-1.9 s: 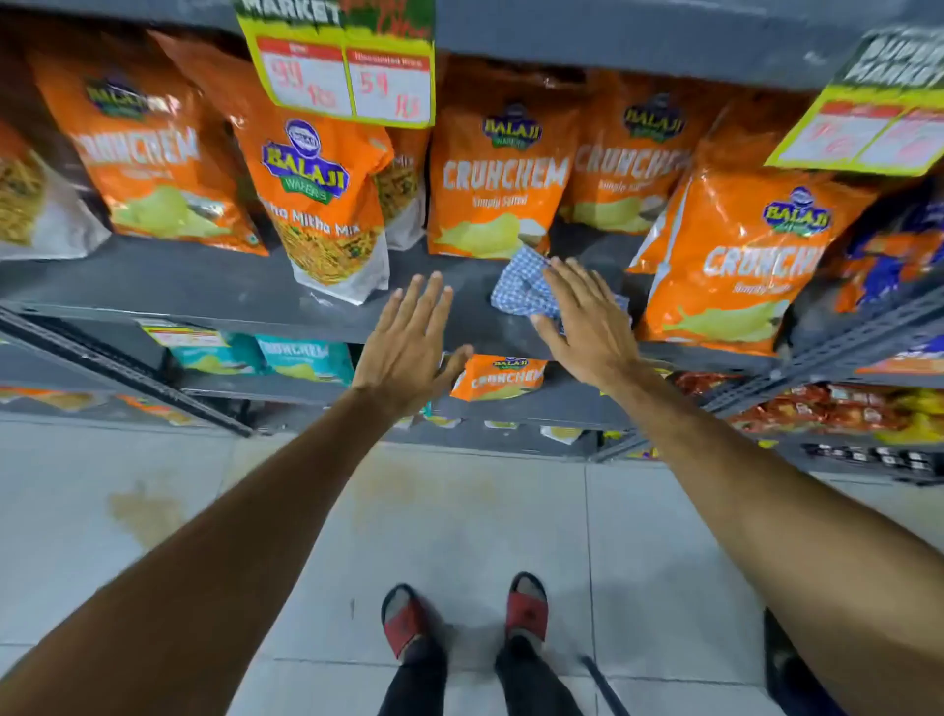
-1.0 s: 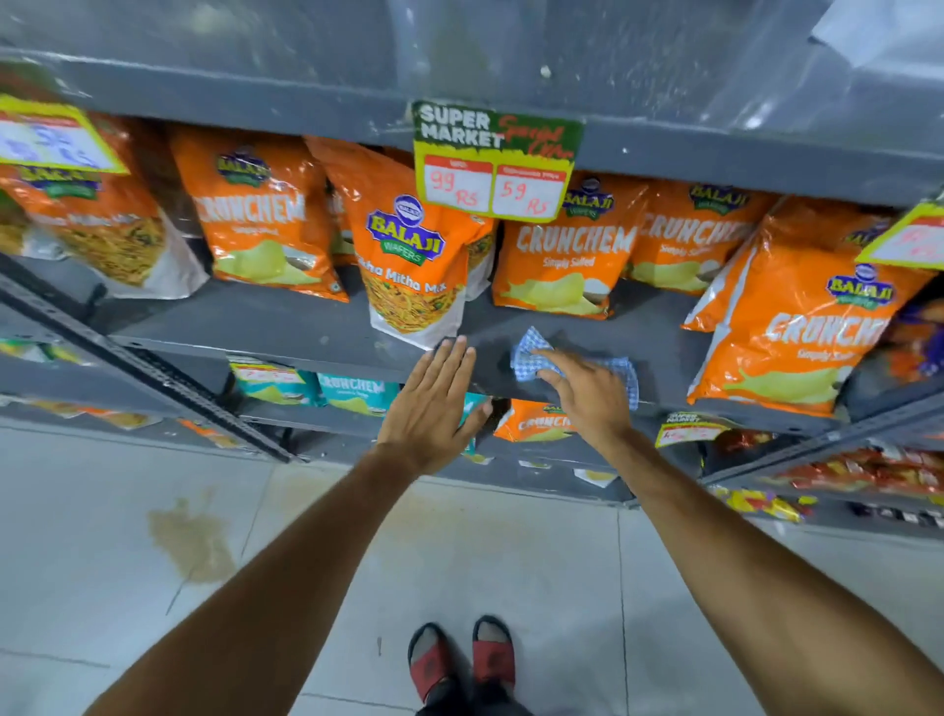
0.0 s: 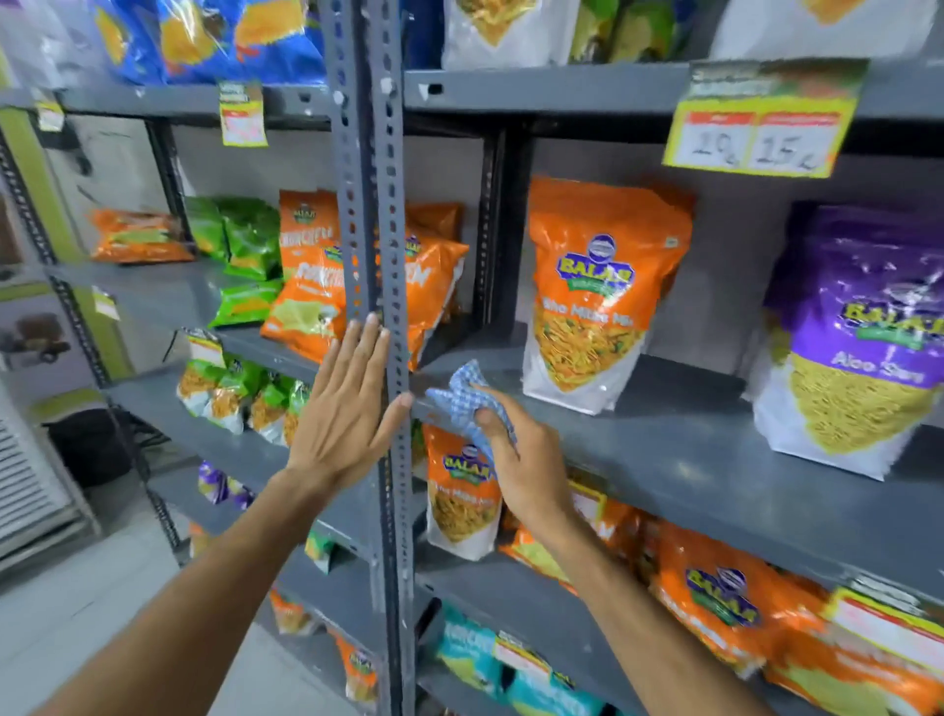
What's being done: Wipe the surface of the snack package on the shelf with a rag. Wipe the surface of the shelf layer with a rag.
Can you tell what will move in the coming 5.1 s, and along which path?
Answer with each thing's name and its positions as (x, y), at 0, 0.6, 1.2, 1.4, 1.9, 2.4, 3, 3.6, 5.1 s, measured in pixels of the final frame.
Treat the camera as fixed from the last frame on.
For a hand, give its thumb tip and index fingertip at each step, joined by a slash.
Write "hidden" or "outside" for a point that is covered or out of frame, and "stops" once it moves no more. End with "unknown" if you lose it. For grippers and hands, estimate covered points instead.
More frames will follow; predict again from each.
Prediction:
blue and white checkered rag: (470, 404) (487, 284) (499, 384) (496, 407) (544, 350) (501, 399) (624, 457) (650, 427) (692, 444)
left hand: (405, 390)/(378, 328) (418, 305)/(396, 252) (421, 306)/(399, 253) (418, 304)/(401, 253) (420, 307)/(397, 255) (418, 306)/(401, 255) (508, 417)/(494, 368) (522, 440)/(494, 383) (522, 438)/(497, 381)
right hand: (481, 407)/(476, 387) (494, 298)/(496, 298) (445, 362)/(444, 367) (442, 379)/(435, 374) (482, 340)/(494, 333) (423, 382)/(428, 379) (589, 430)/(587, 408) (649, 422)/(645, 394) (649, 428)/(636, 410)

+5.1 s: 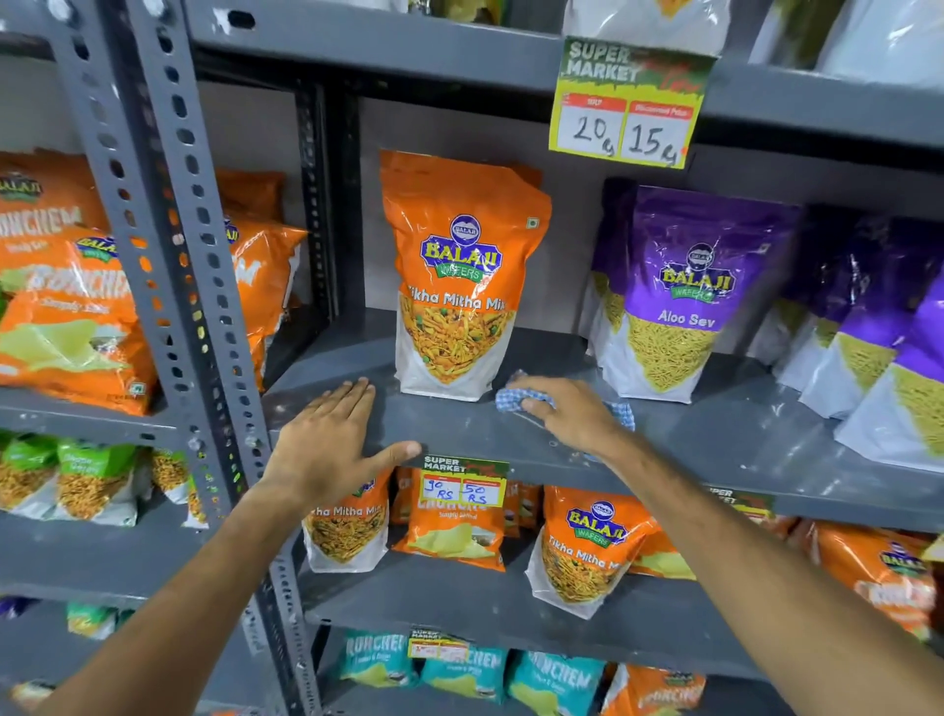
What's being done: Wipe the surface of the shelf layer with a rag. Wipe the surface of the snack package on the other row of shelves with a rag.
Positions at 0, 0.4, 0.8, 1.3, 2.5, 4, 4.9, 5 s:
blue and white checkered rag: (563, 407) (552, 413) (575, 423) (620, 432) (723, 467) (785, 437) (781, 450) (758, 453)
left hand: (415, 445)/(368, 383) (414, 446)/(367, 384) (413, 446)/(366, 385) (413, 444)/(367, 382) (659, 484)/(596, 397) (676, 490)/(610, 400) stops
right hand: (527, 401)/(511, 385) (512, 407)/(503, 390) (532, 402)/(529, 386) (582, 395)/(571, 379) (673, 428)/(672, 407) (748, 414)/(734, 394) (735, 422)/(728, 406) (713, 424)/(698, 407)

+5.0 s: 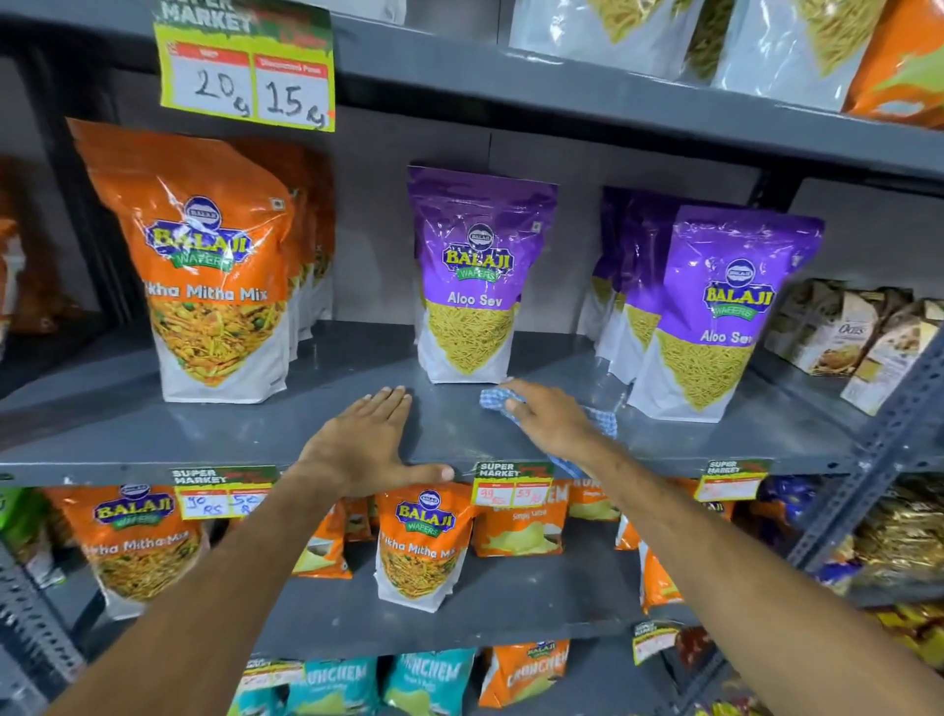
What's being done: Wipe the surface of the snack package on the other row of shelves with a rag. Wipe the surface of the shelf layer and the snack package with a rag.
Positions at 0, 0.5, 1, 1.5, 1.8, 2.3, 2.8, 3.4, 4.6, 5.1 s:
blue and white checkered rag: (552, 424) (568, 387) (571, 438) (535, 492) (584, 444) (554, 464) (737, 483) (721, 364) (825, 460) (745, 383)
left hand: (450, 471)/(409, 386) (449, 470)/(410, 386) (452, 469)/(412, 385) (445, 482)/(409, 386) (448, 482)/(410, 386) (503, 491)/(465, 395) (697, 467)/(607, 387) (685, 464)/(610, 386) stops
right hand: (509, 401)/(502, 385) (531, 363)/(528, 362) (528, 412)/(515, 392) (512, 464)/(484, 438) (537, 407)/(531, 394) (508, 434)/(495, 412) (688, 447)/(670, 425) (698, 327)/(694, 334) (781, 441)/(752, 424) (746, 367)/(744, 365)

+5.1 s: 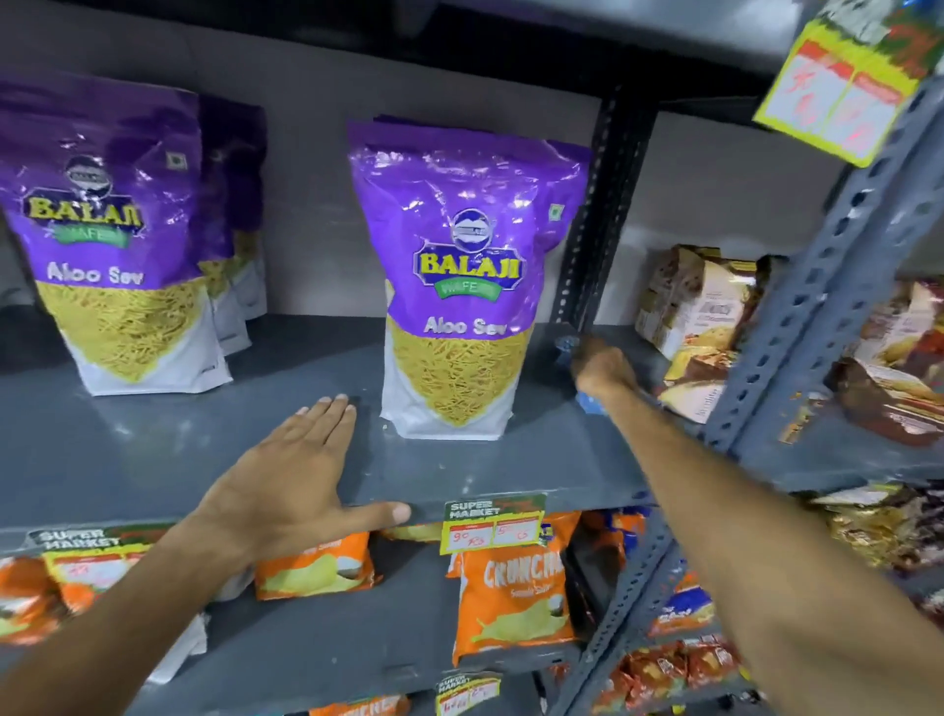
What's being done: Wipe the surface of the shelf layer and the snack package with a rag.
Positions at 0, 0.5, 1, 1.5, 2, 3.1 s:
blue and white checkered rag: (583, 378) (608, 347) (604, 417) (589, 513) (298, 523) (374, 642)
left hand: (403, 507)/(350, 390) (406, 512)/(358, 391) (408, 511)/(356, 397) (356, 528)/(325, 413) (127, 576)/(97, 455) (311, 689)/(275, 626)
right hand: (581, 358)/(586, 355) (530, 323)/(535, 335) (537, 371)/(526, 363) (539, 459)/(542, 433) (220, 487)/(212, 453) (332, 656)/(321, 624)

